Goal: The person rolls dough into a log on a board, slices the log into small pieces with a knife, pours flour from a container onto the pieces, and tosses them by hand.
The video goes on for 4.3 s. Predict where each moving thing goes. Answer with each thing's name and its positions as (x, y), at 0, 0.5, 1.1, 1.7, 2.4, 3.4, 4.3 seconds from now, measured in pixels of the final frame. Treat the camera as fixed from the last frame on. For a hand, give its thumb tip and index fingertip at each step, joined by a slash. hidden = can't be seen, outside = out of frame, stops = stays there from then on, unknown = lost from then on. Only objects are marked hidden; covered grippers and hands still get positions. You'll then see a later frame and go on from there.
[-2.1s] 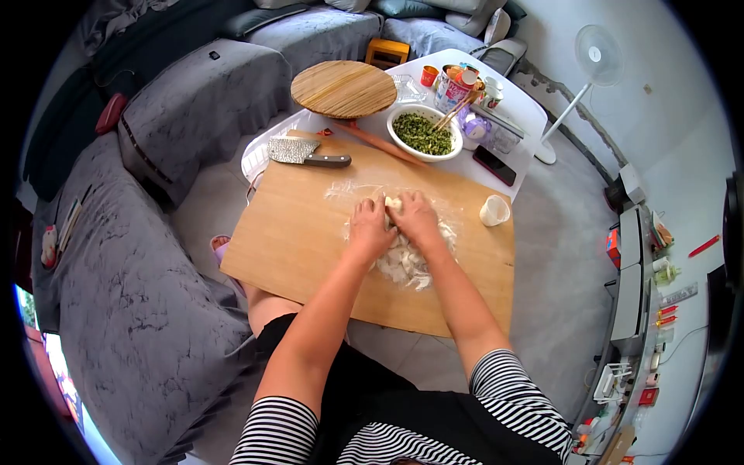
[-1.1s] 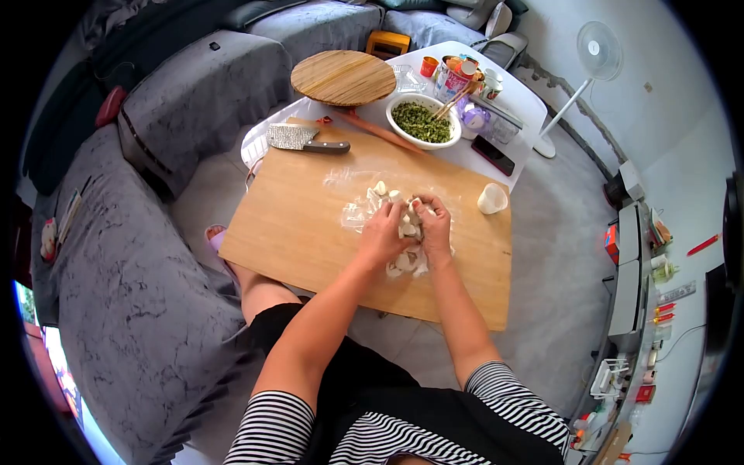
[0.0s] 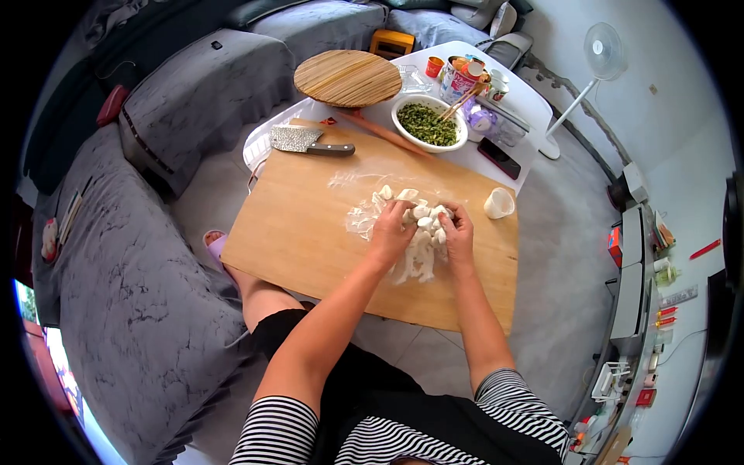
pile of white dough pieces: (418, 219) (410, 224) (414, 231) (397, 235) (406, 232) (410, 237) (400, 228)
left hand: (414, 227)/(413, 209) (410, 227)/(405, 190) (406, 220)/(403, 208) (383, 219)/(383, 207) (401, 245)/(402, 217) (393, 238)/(396, 217) (401, 249)/(407, 240)
right hand: (436, 215)/(436, 206) (418, 211)/(427, 198) (439, 201)/(439, 194) (408, 211)/(405, 200) (412, 227)/(415, 211) (444, 222)/(443, 216) (427, 258)/(434, 230)

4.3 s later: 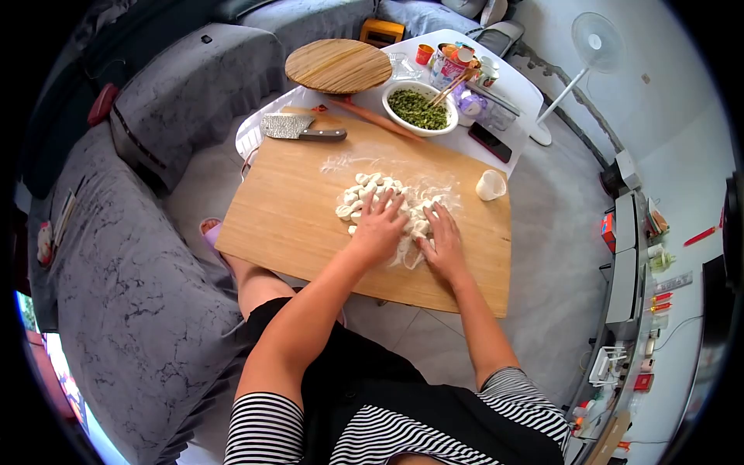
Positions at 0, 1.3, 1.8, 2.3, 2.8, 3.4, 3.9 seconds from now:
left hand: (395, 230)/(400, 221) (396, 231)/(396, 223) (376, 217)/(361, 192) (398, 229)/(394, 202) (395, 223)/(391, 199) (384, 218)/(380, 197) (391, 217)/(383, 192)
right hand: (421, 239)/(427, 211) (422, 234)/(430, 222) (393, 227)/(400, 199) (403, 208)/(411, 185) (397, 206)/(400, 182) (390, 219)/(391, 193) (396, 211)/(397, 185)

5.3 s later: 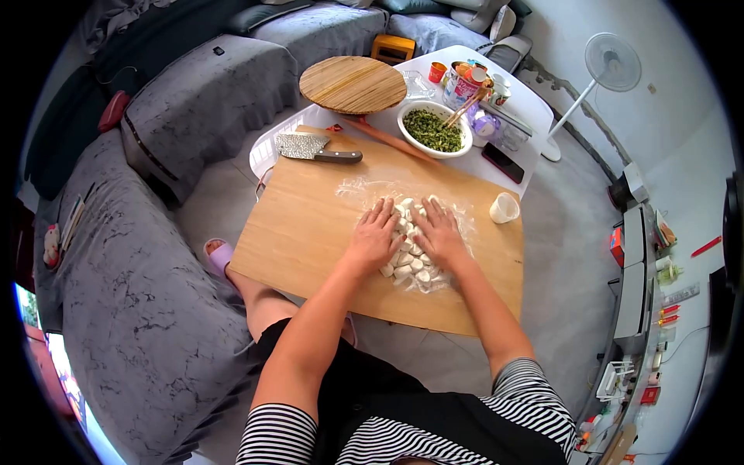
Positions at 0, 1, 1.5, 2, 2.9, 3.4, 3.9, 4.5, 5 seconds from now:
pile of white dough pieces: (408, 242) (411, 230) (396, 228) (403, 232) (417, 229) (412, 220) (409, 219) (417, 217) (408, 217)
left hand: (401, 236)/(396, 211) (404, 239)/(393, 213) (387, 223)/(371, 197) (416, 256)/(400, 219) (408, 244)/(391, 218) (398, 239)/(387, 208) (395, 244)/(385, 216) (410, 237)/(403, 206) (399, 253)/(390, 242)
right hand: (413, 239)/(411, 212) (427, 255)/(430, 227) (406, 252)/(403, 226) (389, 201)/(386, 182) (437, 264)/(437, 235) (431, 214)/(434, 192) (407, 284)/(410, 252) (455, 259)/(463, 242) (449, 271)/(453, 260)

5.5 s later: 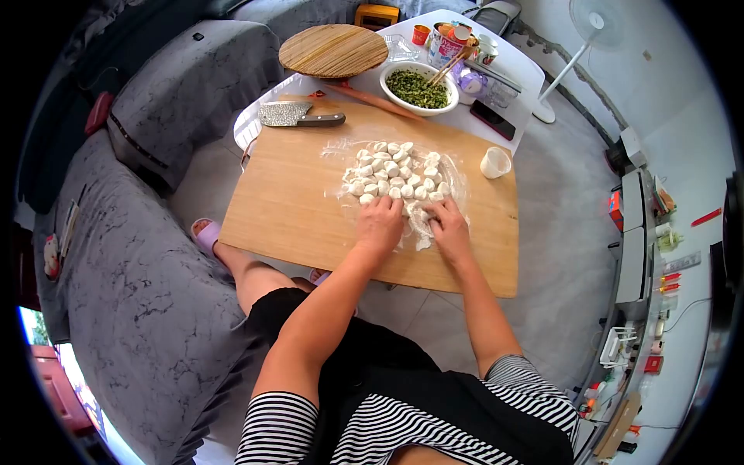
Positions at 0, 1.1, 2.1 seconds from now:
left hand: (403, 218)/(396, 207) (420, 222)/(416, 215) (420, 228)/(406, 217)
right hand: (427, 218)/(427, 205) (435, 223)/(437, 211) (435, 219)/(442, 210)

